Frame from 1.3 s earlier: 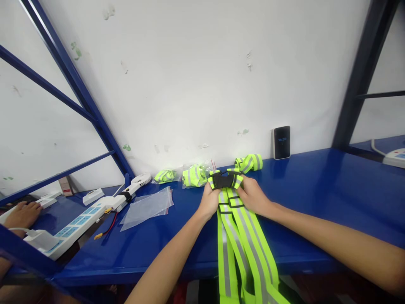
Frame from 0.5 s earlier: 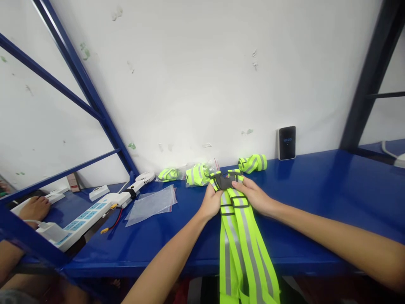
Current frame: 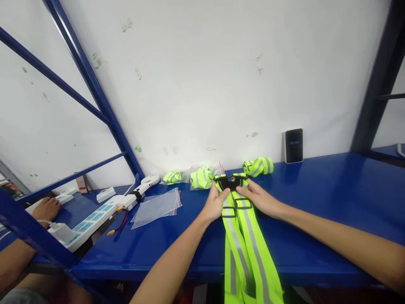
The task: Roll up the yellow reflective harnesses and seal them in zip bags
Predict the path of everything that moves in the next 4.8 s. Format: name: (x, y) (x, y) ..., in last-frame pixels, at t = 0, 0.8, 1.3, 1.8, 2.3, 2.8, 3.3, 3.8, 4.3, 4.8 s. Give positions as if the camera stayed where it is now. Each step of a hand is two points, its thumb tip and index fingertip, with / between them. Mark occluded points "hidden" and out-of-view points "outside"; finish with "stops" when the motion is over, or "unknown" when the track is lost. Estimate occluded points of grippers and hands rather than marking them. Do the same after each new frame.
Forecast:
yellow reflective harness: (245, 234) (239, 226) (237, 228) (237, 228) (237, 228) (240, 229) (246, 232) (243, 227) (240, 224) (244, 224)
left hand: (231, 188)/(226, 175) (229, 187)/(218, 178) (229, 188)/(223, 181) (230, 187)/(224, 178) (231, 188)/(226, 180) (230, 189)/(224, 184) (224, 188)/(226, 179) (231, 191)/(229, 183) stops
right hand: (236, 188)/(231, 180) (235, 191)/(231, 183) (237, 187)/(231, 183) (236, 189)/(232, 184) (237, 189)/(236, 179) (238, 187)/(233, 176) (240, 184)/(234, 180) (238, 190)/(237, 169) (237, 188)/(236, 175) (239, 186)/(235, 174)

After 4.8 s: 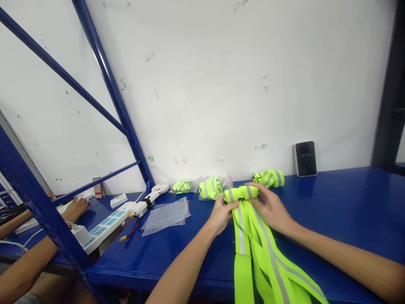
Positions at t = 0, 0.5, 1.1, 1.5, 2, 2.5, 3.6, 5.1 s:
yellow reflective harness: (255, 238) (254, 242) (248, 240) (251, 239) (258, 238) (261, 241) (264, 245) (251, 235)
left hand: (240, 201)/(237, 193) (233, 195)/(234, 192) (229, 191)/(231, 190) (234, 196)/(234, 189) (244, 207)/(227, 180) (241, 200)/(239, 188) (241, 199)/(240, 190) (239, 202)/(234, 194)
right hand: (249, 197)/(245, 186) (247, 201)/(246, 180) (243, 202)/(239, 191) (246, 199)/(239, 190) (249, 195)/(244, 187) (249, 195)/(245, 187) (246, 202)/(240, 197) (247, 202)/(244, 191)

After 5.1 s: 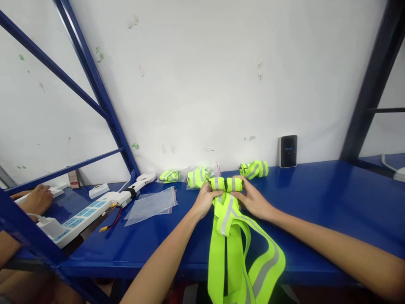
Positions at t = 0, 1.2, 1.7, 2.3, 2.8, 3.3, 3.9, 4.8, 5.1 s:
yellow reflective harness: (235, 221) (239, 221) (241, 218) (241, 213) (233, 203) (239, 205) (238, 206) (235, 209) (235, 203)
left hand: (226, 191)/(222, 183) (227, 193)/(223, 177) (229, 199)/(218, 173) (225, 196)/(213, 175) (219, 187)/(210, 173) (223, 187)/(216, 176) (222, 185)/(214, 175) (224, 185)/(217, 175) (215, 180)/(211, 173)
right hand: (233, 191)/(231, 181) (232, 196)/(231, 179) (230, 201)/(226, 193) (232, 191)/(227, 180) (234, 189)/(226, 189) (236, 188)/(239, 185) (235, 188)/(240, 195) (232, 193)/(227, 179) (239, 186)/(230, 176)

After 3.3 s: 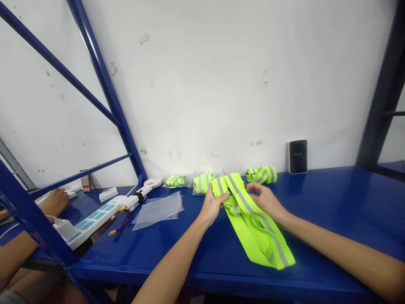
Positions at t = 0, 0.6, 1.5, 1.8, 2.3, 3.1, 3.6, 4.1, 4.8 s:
yellow reflective harness: (247, 213) (246, 213) (243, 216) (243, 210) (241, 208) (236, 198) (238, 186) (245, 199) (243, 206)
left hand: (230, 193)/(223, 182) (229, 192)/(221, 181) (231, 191)/(223, 181) (222, 185)/(217, 179) (224, 188)/(215, 178) (220, 184)/(210, 175) (231, 174)/(222, 164) (233, 180)/(224, 169) (236, 190)/(231, 180)
right hand: (244, 195)/(247, 192) (242, 195)/(248, 202) (239, 200)/(234, 184) (246, 193)/(237, 181) (247, 182)/(244, 191) (243, 192)/(242, 194) (239, 184)/(243, 190) (243, 186)/(244, 169) (245, 194)/(240, 183)

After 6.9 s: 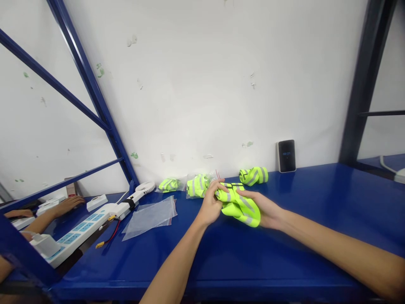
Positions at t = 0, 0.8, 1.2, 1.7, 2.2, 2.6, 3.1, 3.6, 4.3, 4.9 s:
yellow reflective harness: (237, 203) (231, 198) (232, 200) (233, 197) (236, 197) (235, 196) (231, 195) (233, 197) (235, 202) (237, 209)
left hand: (225, 202)/(228, 194) (228, 193)/(224, 183) (226, 192)/(228, 189) (227, 192)/(224, 184) (241, 222)/(222, 179) (240, 208)/(228, 185) (230, 194)/(224, 188) (230, 195)/(224, 195) (229, 194)/(224, 203) (210, 219)/(210, 201)
right hand: (235, 192)/(226, 194) (235, 196)/(233, 180) (236, 195)/(234, 179) (237, 196)/(235, 179) (242, 198)/(238, 178) (243, 199)/(244, 181) (235, 194)/(234, 180) (238, 189)/(239, 188) (231, 189)/(235, 188) (234, 198)/(239, 194)

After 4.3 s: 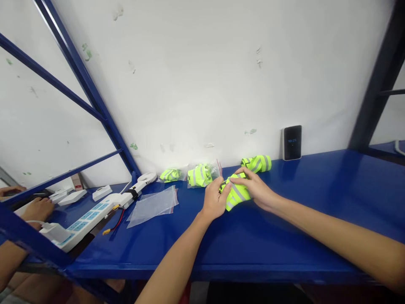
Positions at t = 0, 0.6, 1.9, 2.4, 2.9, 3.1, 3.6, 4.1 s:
yellow reflective harness: (235, 192) (238, 198) (239, 190) (244, 183) (245, 179) (243, 183) (255, 204) (270, 218)
clear zip bag: (153, 205) (153, 205) (197, 198) (208, 208) (207, 199) (208, 199) (212, 204) (216, 213)
left hand: (229, 184)/(224, 192) (210, 208)/(210, 191) (223, 218)/(221, 179) (237, 221)/(231, 192) (235, 211)/(227, 176) (235, 209)/(228, 178) (241, 217)/(230, 180) (249, 223)/(240, 197)
right hand: (232, 178)/(236, 177) (234, 187)/(240, 183) (238, 178)/(241, 176) (242, 171)/(246, 170) (245, 166)/(249, 165) (242, 170)/(245, 168) (246, 194)/(230, 182) (259, 211)/(241, 196)

